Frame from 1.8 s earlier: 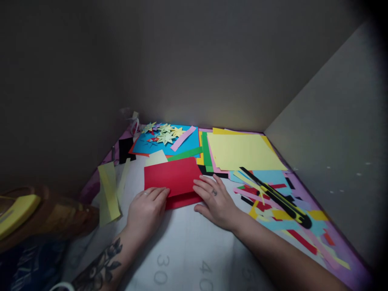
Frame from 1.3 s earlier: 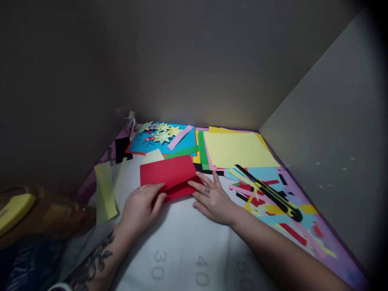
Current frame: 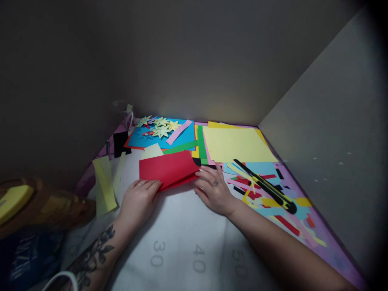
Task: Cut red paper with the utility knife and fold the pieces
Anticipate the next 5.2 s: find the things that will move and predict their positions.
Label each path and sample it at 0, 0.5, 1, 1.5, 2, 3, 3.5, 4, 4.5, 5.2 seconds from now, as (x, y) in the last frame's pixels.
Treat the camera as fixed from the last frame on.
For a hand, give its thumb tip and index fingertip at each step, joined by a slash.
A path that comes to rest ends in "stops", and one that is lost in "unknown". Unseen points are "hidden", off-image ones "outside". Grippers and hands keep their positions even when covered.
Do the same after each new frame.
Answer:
red paper sheet: (169, 171) (173, 179) stops
left hand: (157, 192)/(163, 186) (145, 201)/(156, 186) (148, 196)/(151, 196) (149, 183)/(145, 191) (148, 187)/(145, 192) (147, 189)/(144, 193) (146, 189)/(146, 184) (162, 184)/(168, 183) (163, 186)/(169, 172) (178, 179)/(174, 167)
right hand: (198, 189)/(194, 185) (207, 187)/(192, 182) (202, 183)/(199, 186) (199, 170)/(204, 177) (202, 172)/(204, 177) (202, 174)/(205, 178) (202, 175)/(200, 169) (185, 176)/(179, 170) (179, 177)/(179, 169) (177, 170)/(177, 168)

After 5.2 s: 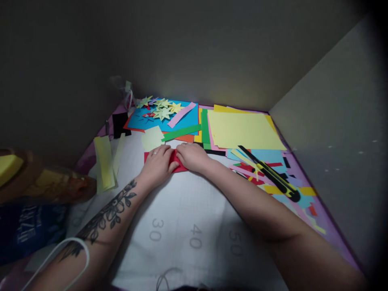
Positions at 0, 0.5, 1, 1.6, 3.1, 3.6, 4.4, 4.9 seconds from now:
left hand: (178, 162)/(175, 150) (175, 188)/(178, 171) (175, 188)/(177, 170) (172, 193)/(168, 173) (214, 188)/(205, 165) (158, 196)/(150, 181) (163, 164)/(161, 152) (153, 163)/(157, 164)
right hand: (177, 153)/(178, 152) (176, 154)/(178, 153) (177, 155)/(177, 153) (177, 155)/(179, 153) (184, 153)/(181, 154) (184, 156)/(180, 154) (185, 159)/(186, 153) (204, 159)/(201, 163)

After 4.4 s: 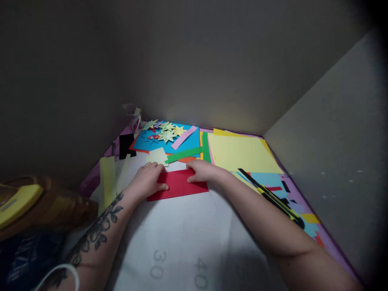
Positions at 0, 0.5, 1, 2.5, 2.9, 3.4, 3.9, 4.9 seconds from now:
red paper sheet: (178, 183) (184, 184) (185, 197) stops
left hand: (167, 186)/(165, 173) (161, 187)/(163, 187) (162, 209)/(161, 211) (161, 201)/(158, 207) (162, 202)/(158, 206) (161, 202)/(156, 206) (154, 202)/(150, 208) (166, 212)/(184, 208)
right hand: (189, 181)/(190, 175) (209, 184)/(206, 188) (211, 205)/(211, 209) (213, 202)/(211, 207) (212, 200)/(212, 205) (212, 200)/(214, 204) (213, 201)/(213, 201) (207, 209)/(189, 208)

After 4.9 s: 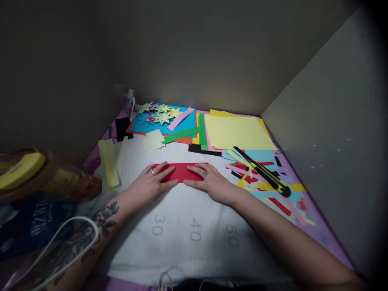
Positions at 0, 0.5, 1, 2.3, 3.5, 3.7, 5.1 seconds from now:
black and yellow utility knife: (266, 174) (266, 174) (266, 174) (266, 174) (238, 171) (239, 174) (233, 177)
left hand: (163, 186)/(180, 182) (139, 191)/(150, 183) (187, 204)/(188, 180) (168, 187)/(156, 164) (193, 190)/(198, 171) (194, 188)/(198, 170) (193, 188)/(196, 167)
right hand: (201, 183)/(184, 182) (220, 184)/(210, 182) (192, 198)/(188, 179) (192, 177)/(194, 159) (233, 174)/(221, 167) (233, 176)/(220, 170) (230, 181)/(216, 174)

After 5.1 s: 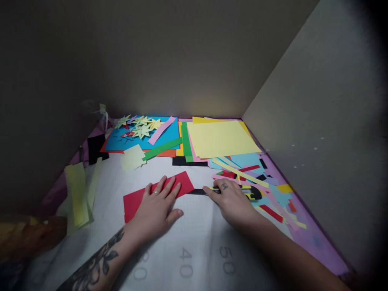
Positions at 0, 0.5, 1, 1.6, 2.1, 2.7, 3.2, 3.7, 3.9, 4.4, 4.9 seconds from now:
red paper sheet: (159, 196) (159, 197) (160, 197) (160, 198) (156, 215) (148, 200) stops
black and yellow utility knife: (222, 192) (219, 190) (219, 197) (215, 190) (212, 186) (194, 174) (193, 174) (192, 176) (194, 176) stops
left hand: (181, 210)/(182, 184) (176, 224)/(180, 195) unknown
right hand: (220, 195)/(204, 188) (216, 195)/(202, 188) (211, 202)/(199, 193) (214, 194)/(198, 187) (212, 190)/(196, 185) (193, 178)/(180, 175) (191, 179)/(180, 175) (189, 180)/(179, 177) (190, 180)/(180, 178) (191, 182)/(180, 179) (191, 184)/(179, 181)

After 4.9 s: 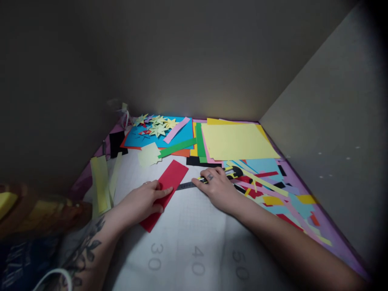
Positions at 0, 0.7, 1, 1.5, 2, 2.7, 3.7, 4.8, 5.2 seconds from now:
black and yellow utility knife: (209, 179) (207, 180) (205, 181) (202, 186) (211, 174) (207, 175) (206, 197) (199, 189) (197, 191)
left hand: (159, 205)/(173, 190) (159, 205)/(173, 189) (158, 204)/(172, 189) (159, 205)/(172, 191) (150, 221)/(170, 186) (149, 221)/(173, 186) (152, 226)/(172, 189) (151, 225)/(171, 183) (152, 228)/(173, 193)
right hand: (204, 184)/(193, 179) (202, 185)/(191, 182) (201, 186)/(190, 182) (198, 190)/(187, 188) (211, 178)/(198, 172) (204, 179)/(192, 173) (213, 199)/(198, 194) (203, 191)/(190, 185) (203, 191)/(188, 187)

